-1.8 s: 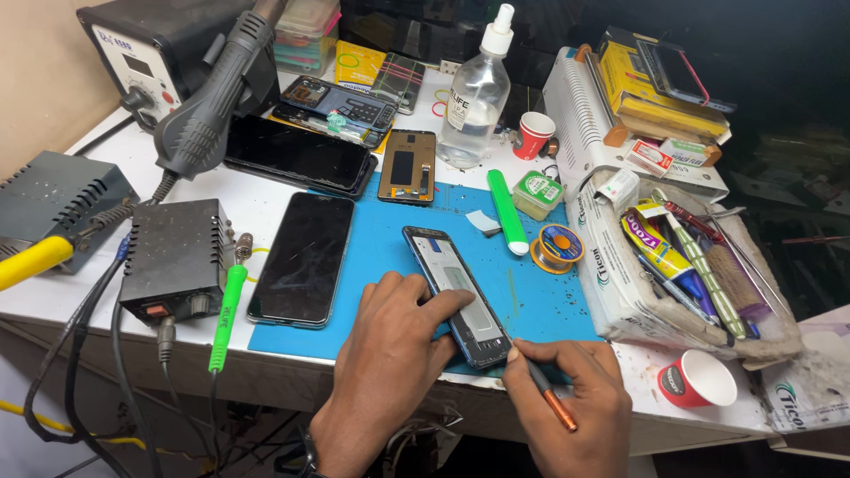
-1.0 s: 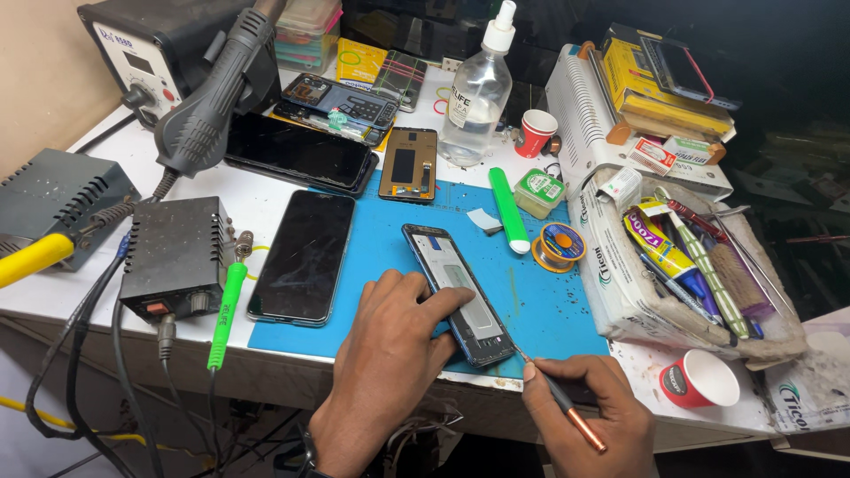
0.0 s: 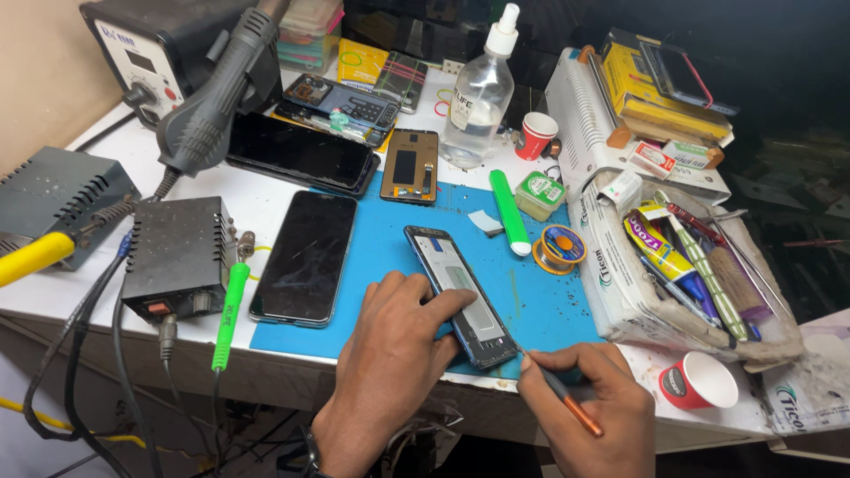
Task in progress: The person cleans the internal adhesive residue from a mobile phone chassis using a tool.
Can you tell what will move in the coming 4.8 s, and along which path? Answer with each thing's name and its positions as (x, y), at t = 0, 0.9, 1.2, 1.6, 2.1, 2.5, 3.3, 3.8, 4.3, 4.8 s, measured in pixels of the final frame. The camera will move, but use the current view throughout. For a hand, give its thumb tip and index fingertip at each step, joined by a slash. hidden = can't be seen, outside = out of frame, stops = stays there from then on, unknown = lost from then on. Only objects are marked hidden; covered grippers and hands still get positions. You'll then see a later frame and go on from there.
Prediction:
copper-handled precision knife: (560, 392) (552, 374) (550, 366) (552, 368) (558, 375) (549, 371) (558, 378) (557, 367) (568, 383) (564, 369)
right hand: (526, 369)/(533, 363) (520, 356)/(529, 343) (518, 350)/(528, 338) (515, 349)/(522, 338) (523, 355)/(529, 342) (519, 362)/(525, 333) (531, 363)/(533, 339) (533, 358)/(531, 335) (537, 371)/(535, 349) (536, 362)/(537, 346)

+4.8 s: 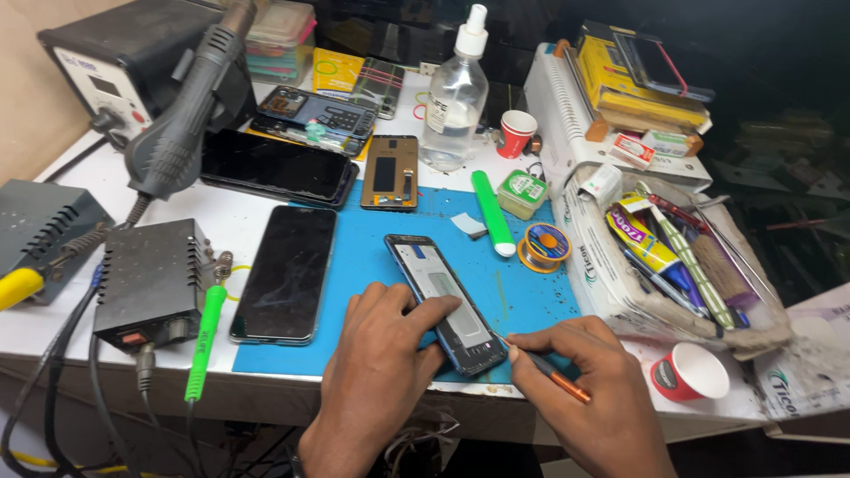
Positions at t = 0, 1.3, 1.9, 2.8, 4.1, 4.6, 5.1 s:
copper-handled precision knife: (547, 369) (538, 376) (530, 361) (530, 370) stops
right hand: (519, 364)/(520, 347) (511, 361)/(513, 345) (498, 345)/(504, 328) (504, 363)/(502, 340) (503, 355)/(506, 337) (496, 350)/(506, 337) (504, 361)/(513, 339)

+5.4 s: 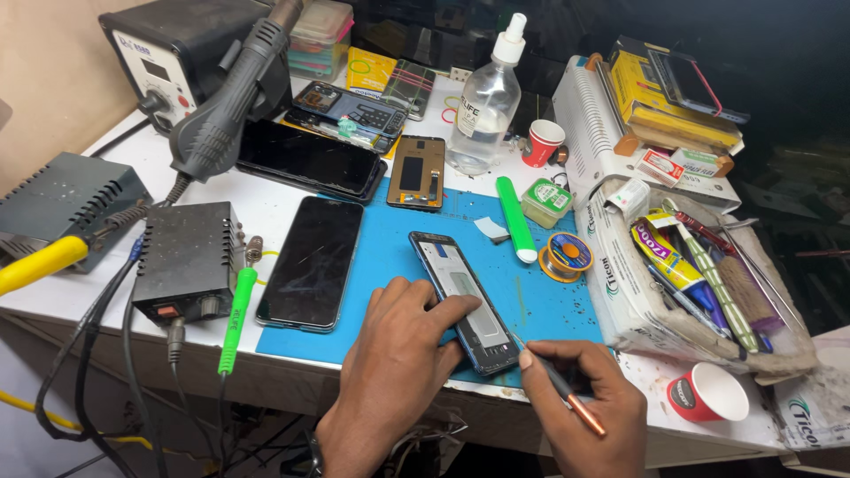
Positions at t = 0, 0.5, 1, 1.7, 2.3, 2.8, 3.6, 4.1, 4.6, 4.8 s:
copper-handled precision knife: (562, 389) (561, 388) (554, 370) (555, 362) (548, 373) (551, 369) (551, 370) (550, 360) (550, 359) (554, 376)
right hand: (528, 363)/(533, 351) (532, 367)/(536, 353) (525, 347)/(528, 341) (523, 346)/(531, 342) (521, 361)/(525, 344) (519, 357)/(523, 331) (523, 365)/(524, 341) (520, 355)/(517, 326) (520, 353)/(519, 329) (523, 367)/(520, 342)

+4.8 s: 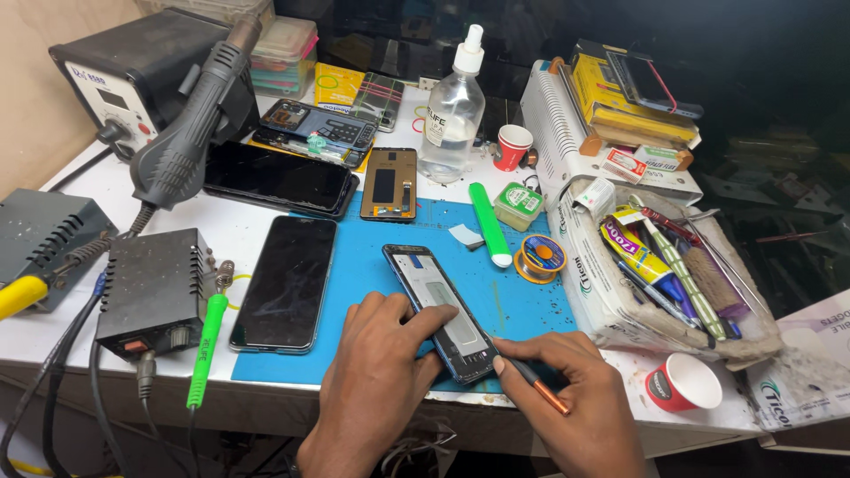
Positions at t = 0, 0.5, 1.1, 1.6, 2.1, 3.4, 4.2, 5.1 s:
copper-handled precision knife: (531, 377) (537, 376) (528, 366) (530, 367) (528, 360) (522, 373) (527, 365) (519, 363)
right hand: (501, 370)/(497, 345) (510, 360)/(509, 345) (500, 354)/(499, 334) (501, 360)/(498, 335) (500, 354)/(496, 331) stops

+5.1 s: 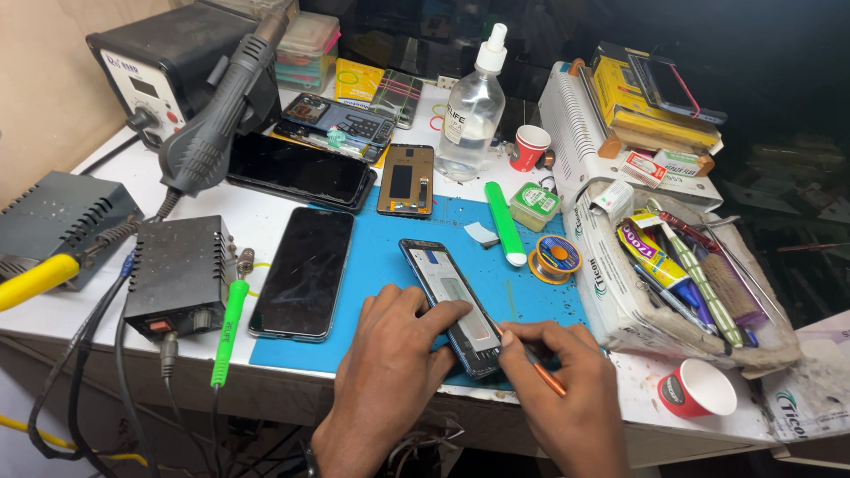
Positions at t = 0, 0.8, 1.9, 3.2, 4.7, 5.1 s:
copper-handled precision knife: (533, 361) (533, 370) (530, 353) (533, 342) hidden (548, 325)
right hand: (509, 347)/(509, 329) (511, 344)/(513, 337) (501, 329)/(511, 334) (503, 329)/(515, 318) (556, 389)/(537, 363) (509, 308)/(512, 288)

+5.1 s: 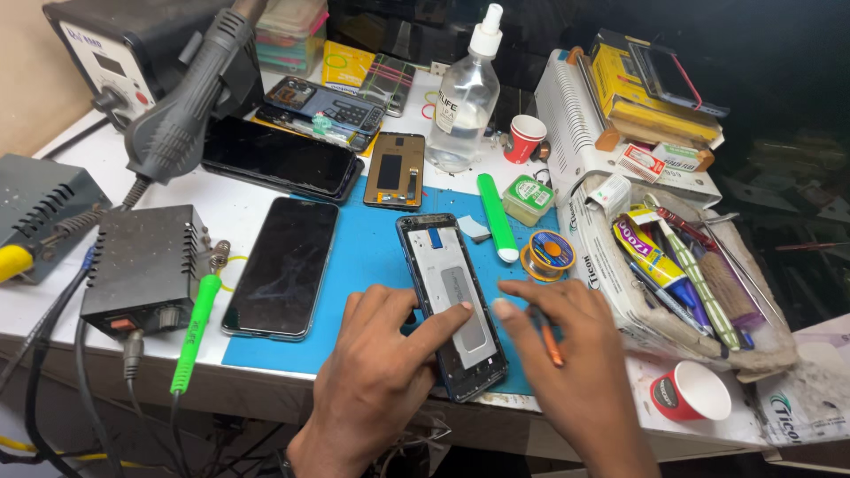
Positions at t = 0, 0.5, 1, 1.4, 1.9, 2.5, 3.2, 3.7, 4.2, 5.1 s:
dark phone chassis with silver inner plate: (452, 304) (447, 307) (444, 307) (442, 306) (440, 306) (439, 306) (442, 306) (445, 308) (447, 313) (444, 337)
copper-handled precision knife: (545, 328) (573, 356) (535, 357) (530, 356) (516, 346) (517, 349) (519, 343) (527, 347) (529, 347) (551, 359)
left hand: (425, 355)/(464, 307) (437, 356)/(459, 305) (441, 361)/(454, 308) (443, 361)/(454, 308) (447, 357)/(456, 308) (447, 354)/(454, 312) (446, 355)/(454, 311) (444, 357)/(455, 312) (440, 366)/(456, 312) (438, 396)/(452, 338)
right hand: (503, 309)/(507, 288) (537, 313)/(545, 333) (510, 341)/(507, 333) (501, 338)/(501, 336) (490, 338)/(490, 322) (491, 345)/(489, 330) (494, 342)/(491, 322) (499, 341)/(493, 327) (504, 335)/(503, 326) (528, 355)/(525, 335)

